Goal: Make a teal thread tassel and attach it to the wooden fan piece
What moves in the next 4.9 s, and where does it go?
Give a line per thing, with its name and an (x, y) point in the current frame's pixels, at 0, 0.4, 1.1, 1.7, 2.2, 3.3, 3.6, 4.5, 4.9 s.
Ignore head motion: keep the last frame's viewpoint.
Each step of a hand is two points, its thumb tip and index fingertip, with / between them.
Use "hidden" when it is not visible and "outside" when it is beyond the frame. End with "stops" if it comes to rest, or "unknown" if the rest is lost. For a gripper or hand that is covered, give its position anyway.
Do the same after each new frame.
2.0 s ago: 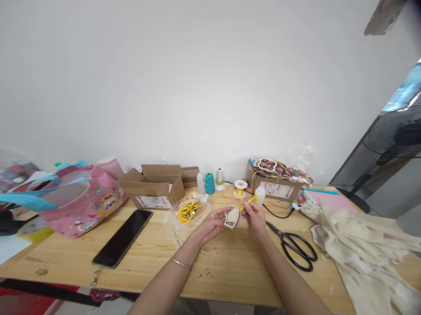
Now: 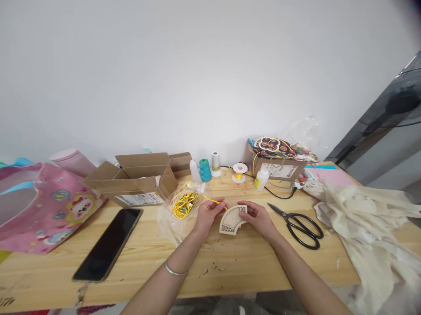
wooden fan piece with yellow cord: (232, 219) (233, 220) (235, 215) (236, 213) (237, 219) (237, 219) (237, 219) (249, 207) (226, 202)
teal thread cone: (205, 170) (205, 170) (205, 170) (205, 170) (205, 170) (204, 171) (205, 167) (289, 230) (291, 212)
left hand: (225, 203)/(225, 199) (220, 198)/(223, 201) (227, 204)/(220, 191) (222, 210)/(234, 207) (226, 210)/(232, 209) (206, 217)/(210, 217) (204, 216)/(210, 216) (247, 221)/(252, 206) (229, 211)/(233, 197)
right hand: (239, 214)/(237, 204) (238, 215)/(236, 203) (243, 207)/(240, 196) (243, 207)/(242, 199) (255, 205)/(257, 219) (204, 171)/(206, 156) (202, 167)/(204, 156) (294, 228)/(297, 214) (294, 211)/(295, 196)

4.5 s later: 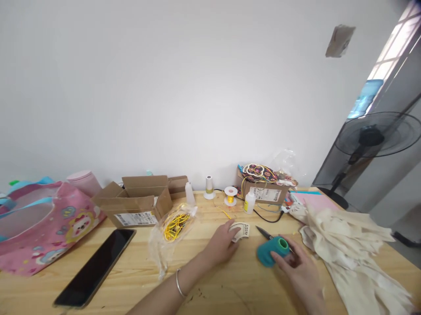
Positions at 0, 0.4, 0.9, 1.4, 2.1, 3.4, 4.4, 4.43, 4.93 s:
wooden fan piece with yellow cord: (239, 230) (217, 224) (214, 222) stops
teal thread cone: (272, 251) (274, 233) (262, 227) (260, 215) stops
left hand: (236, 244)/(242, 229) (218, 232)/(223, 218) (227, 236)/(229, 248) (200, 234)/(205, 240) (208, 218)/(211, 227) (213, 237)/(219, 245) (215, 236)/(221, 244) (215, 236)/(220, 243) (207, 229)/(210, 235)
right hand: (275, 248)/(279, 235) (275, 232)/(279, 218) (263, 227)/(264, 211) (262, 215)/(270, 200) (259, 185)/(257, 188) (209, 237)/(207, 236) (214, 232)/(216, 237) (214, 231)/(218, 237) (229, 218)/(229, 223)

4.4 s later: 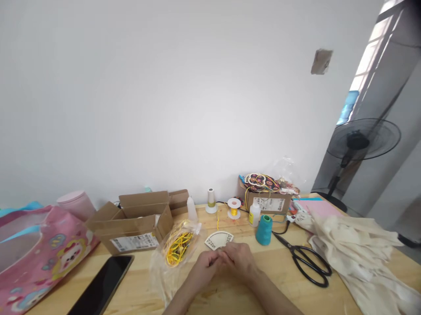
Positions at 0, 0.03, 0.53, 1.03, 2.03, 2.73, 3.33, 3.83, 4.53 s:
left hand: (224, 255)/(231, 264) (224, 255)/(230, 263) (215, 248)/(218, 255) (219, 247)/(219, 258) (216, 244)/(215, 258) (218, 240)/(219, 256) (220, 245)/(223, 256) (219, 246)/(221, 256) (219, 242)/(217, 259)
right hand: (222, 250)/(224, 256) (223, 249)/(227, 256) (238, 233)/(238, 239) unknown

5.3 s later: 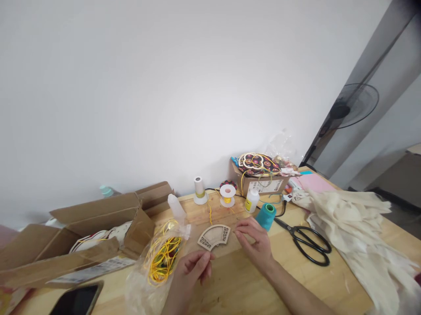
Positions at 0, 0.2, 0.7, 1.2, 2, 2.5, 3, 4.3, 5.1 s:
left hand: (210, 253)/(214, 262) (209, 252)/(214, 260) (202, 245)/(207, 250) (208, 248)/(210, 260) (196, 242)/(197, 237) (212, 260)/(212, 238) (224, 267)/(226, 250) (220, 262)/(226, 271) (220, 261)/(226, 268)
right hand: (238, 231)/(234, 233) (236, 233)/(231, 236) (240, 232)/(235, 237) (236, 237)/(231, 240) (231, 243)/(228, 249) (226, 251)/(225, 260) (223, 266)/(219, 274) (234, 249)/(235, 259) (233, 248)/(228, 232)

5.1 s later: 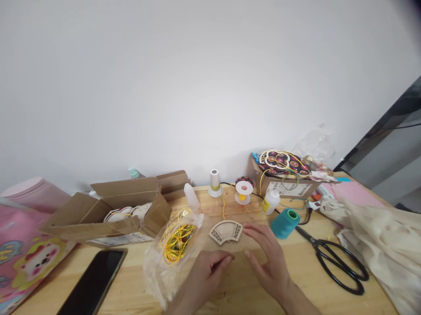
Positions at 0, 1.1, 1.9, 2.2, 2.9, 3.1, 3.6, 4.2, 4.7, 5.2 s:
left hand: (230, 258)/(235, 265) (218, 242)/(221, 252) (222, 232)/(251, 247) (222, 234)/(243, 245) (221, 239)/(233, 227) (225, 240)/(235, 225) (229, 240)/(236, 224) (221, 233)/(217, 246) (226, 240)/(227, 251) (226, 240)/(231, 246)
right hand: (245, 249)/(241, 231) (261, 230)/(257, 234) (239, 236)/(239, 241) (242, 217)/(238, 219) (235, 230)/(231, 233) (233, 235)/(229, 241) (240, 224)/(236, 234) (244, 223)/(238, 224) (237, 241)/(237, 243) (235, 243)/(234, 243)

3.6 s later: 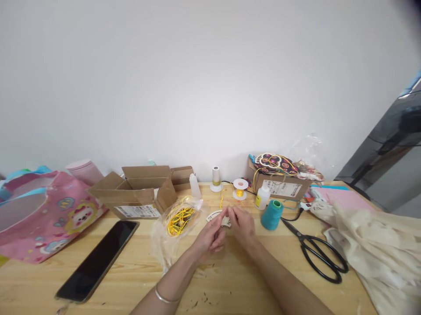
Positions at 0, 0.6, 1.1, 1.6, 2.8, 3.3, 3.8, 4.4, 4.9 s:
left hand: (220, 217)/(228, 209) (214, 211)/(210, 222) (218, 216)/(218, 226) (217, 215)/(221, 221) (223, 217)/(223, 223) (209, 211)/(209, 224) (208, 209)/(211, 226) (207, 208)/(226, 218) (204, 208)/(213, 201)
right hand: (231, 208)/(228, 217) (234, 206)/(230, 208) (225, 214)/(225, 217) (224, 218)/(224, 218) (223, 217)/(225, 220) (223, 219)/(223, 215) (221, 224)/(215, 224) (219, 223)/(211, 220) (217, 227)/(214, 232)

